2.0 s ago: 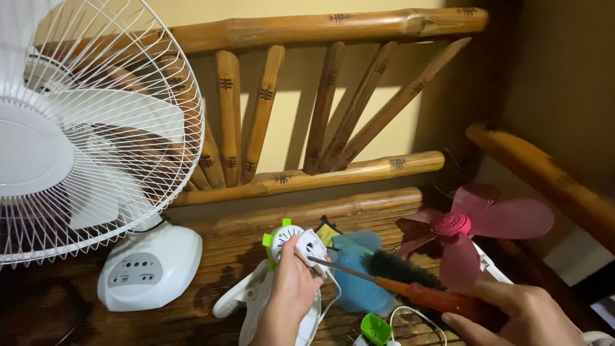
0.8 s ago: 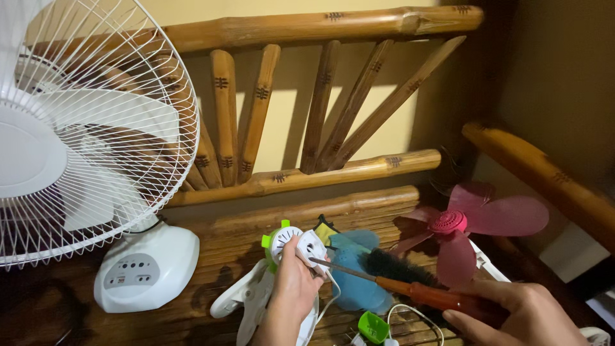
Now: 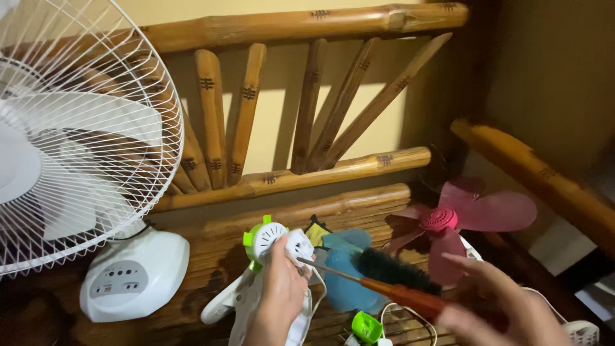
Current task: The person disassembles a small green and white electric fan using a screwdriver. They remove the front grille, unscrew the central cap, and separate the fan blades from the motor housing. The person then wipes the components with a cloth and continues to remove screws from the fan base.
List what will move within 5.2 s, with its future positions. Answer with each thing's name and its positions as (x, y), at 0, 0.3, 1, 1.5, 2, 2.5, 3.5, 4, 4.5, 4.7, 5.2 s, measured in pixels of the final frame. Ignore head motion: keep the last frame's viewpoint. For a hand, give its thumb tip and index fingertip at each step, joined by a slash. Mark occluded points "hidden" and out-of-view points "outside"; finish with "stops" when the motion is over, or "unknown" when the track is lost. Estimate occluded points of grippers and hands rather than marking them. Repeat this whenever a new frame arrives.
green and white fan motor housing: (281, 243) (282, 244) (276, 247) (282, 248) (283, 248) (283, 247) (285, 251) (317, 254) (326, 248) (329, 247) (332, 245)
screwdriver with red-orange handle: (394, 291) (391, 303) (392, 279) (385, 295) (393, 298) (394, 287) (426, 274) (387, 300) hidden hidden hidden
left hand: (281, 237)/(299, 235) (287, 238)/(301, 242) (278, 238)/(296, 237) (282, 242)/(299, 242) (286, 241)/(303, 239) (284, 242)/(301, 240) (282, 244)/(304, 242) (317, 249)/(337, 250) (330, 249)/(344, 249) (338, 252)/(346, 253) (342, 252)/(350, 252)
right hand: (443, 302)/(446, 276) (435, 326)/(440, 332) (465, 283)/(455, 289) (439, 323)/(439, 290) (444, 313)/(454, 271) (457, 293)/(453, 260) (478, 293)/(467, 273) (398, 306)/(405, 291) (359, 271)/(359, 279) stops

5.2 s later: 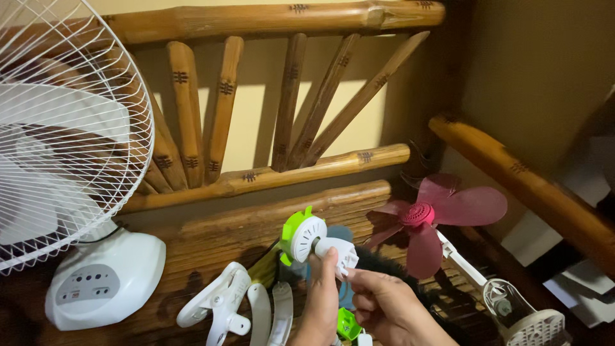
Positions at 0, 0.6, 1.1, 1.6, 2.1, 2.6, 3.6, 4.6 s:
green and white fan motor housing: (318, 244) (320, 241) (325, 257) (292, 245) (297, 248) (324, 244) (311, 252) (315, 255)
left hand: (328, 251)/(336, 251) (328, 255)/(338, 247) (324, 256)/(346, 253) (291, 242)/(311, 239) (294, 245)/(315, 242) (340, 258)/(337, 242) (299, 244)/(319, 238) (307, 249)/(330, 249)
right hand: (350, 271)/(350, 278) (347, 271)/(347, 280) (350, 286)/(355, 278) (359, 317)/(359, 306) (361, 276)/(362, 276) (345, 308)/(358, 246) (333, 288)/(341, 249) (345, 277)/(351, 268)

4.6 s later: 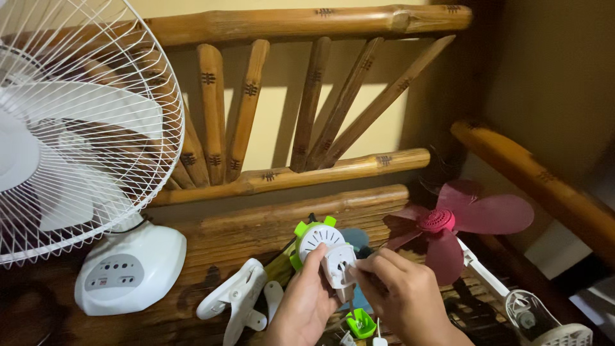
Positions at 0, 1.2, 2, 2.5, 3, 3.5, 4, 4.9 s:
green and white fan motor housing: (328, 253) (317, 251) (325, 240) (319, 251) (311, 249) (309, 258) (311, 264) (363, 271)
left hand: (319, 247)/(342, 248) (292, 247)/(325, 250) (302, 243)/(334, 245) (329, 268)/(337, 252) (311, 260)/(324, 254) (300, 246)/(328, 262) (304, 258)/(331, 270) (372, 303)/(356, 274)
right hand: (357, 275)/(363, 266) (345, 300)/(342, 273) (339, 301)/(347, 270) (355, 299)/(355, 263) (346, 304)/(334, 270) (366, 286)/(364, 272) (364, 278)/(363, 265) (375, 264)/(373, 230)

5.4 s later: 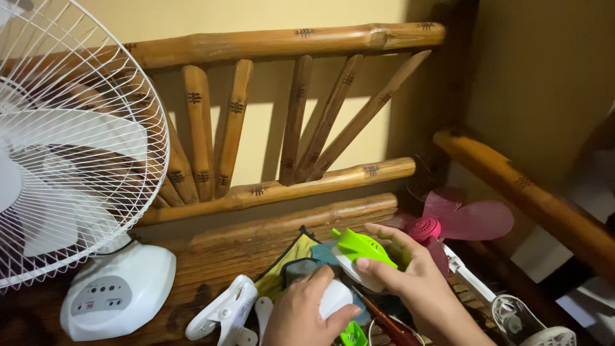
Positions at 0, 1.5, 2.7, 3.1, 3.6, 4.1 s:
green and white fan motor housing: (352, 274) (342, 273) (338, 279) (339, 286) (352, 279) (340, 274)
left hand: (356, 310)/(334, 275) (308, 262)/(316, 273) (297, 261)/(312, 271) (338, 310)/(325, 270) (371, 309)/(343, 266) (356, 280)/(318, 273)
right hand: (364, 263)/(363, 231) (353, 307)/(362, 238) (356, 317)/(365, 241) (378, 322)/(361, 231) (357, 305)/(349, 277) (344, 288)/(348, 266)

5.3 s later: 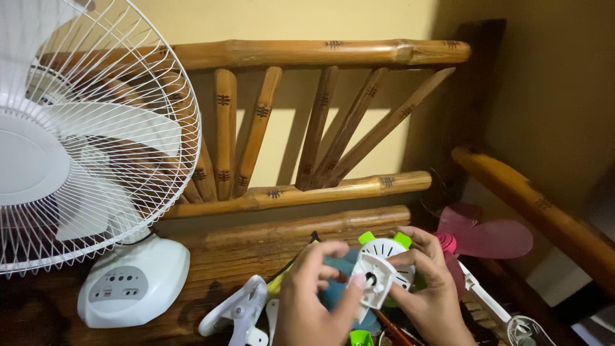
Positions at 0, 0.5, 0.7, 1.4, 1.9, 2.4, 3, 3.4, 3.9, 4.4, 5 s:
green and white fan motor housing: (379, 270) (371, 276) (365, 271) (347, 258) (343, 259) (341, 262) (376, 276) (381, 282) stops
left hand: (362, 279)/(346, 247) (399, 323)/(366, 242) (382, 299)/(362, 241) (360, 292)/(371, 245) (355, 286)/(360, 245) (337, 289)/(350, 235) (355, 296)/(349, 255) (366, 316)/(357, 282) (382, 330)/(385, 276) (388, 306)/(387, 276) (393, 309)/(396, 293)
right hand: (382, 283)/(387, 267) (369, 293)/(371, 272) (383, 297)/(378, 258) (387, 290)/(390, 265) (373, 287)/(384, 263) (369, 285)/(384, 271) (378, 315)/(391, 236) (393, 316)/(392, 238) (406, 288)/(385, 250) (435, 265)/(383, 253) (411, 270)/(388, 256)

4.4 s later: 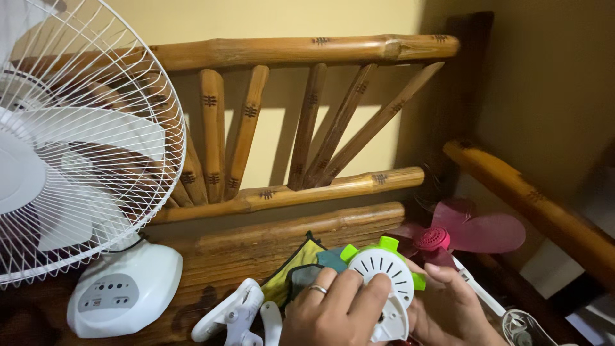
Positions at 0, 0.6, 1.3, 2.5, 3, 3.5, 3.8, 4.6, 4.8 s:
green and white fan motor housing: (381, 284) (378, 281) (320, 264) (301, 292) (301, 286) (302, 283) (313, 286) (311, 271) (304, 268)
screwdriver with red-orange handle: (395, 332) (395, 332) (395, 332) (425, 315) (442, 318) (450, 313) (459, 320) (472, 296) (451, 288)
left hand: (380, 308)/(379, 278) (387, 311)/(388, 295) (299, 270)/(322, 261) (291, 278)/(294, 272) (285, 277)/(301, 274) (286, 274)/(301, 272) (302, 280)/(294, 258) (301, 278)/(281, 237) (271, 260)/(284, 244)
right hand: (428, 264)/(377, 254) (404, 270)/(381, 256) (379, 280)/(389, 277) (468, 336)/(466, 307) (463, 340)/(462, 311) (471, 344)/(470, 315) (467, 342)/(466, 314) (473, 330)/(471, 304) (475, 314)/(467, 289)

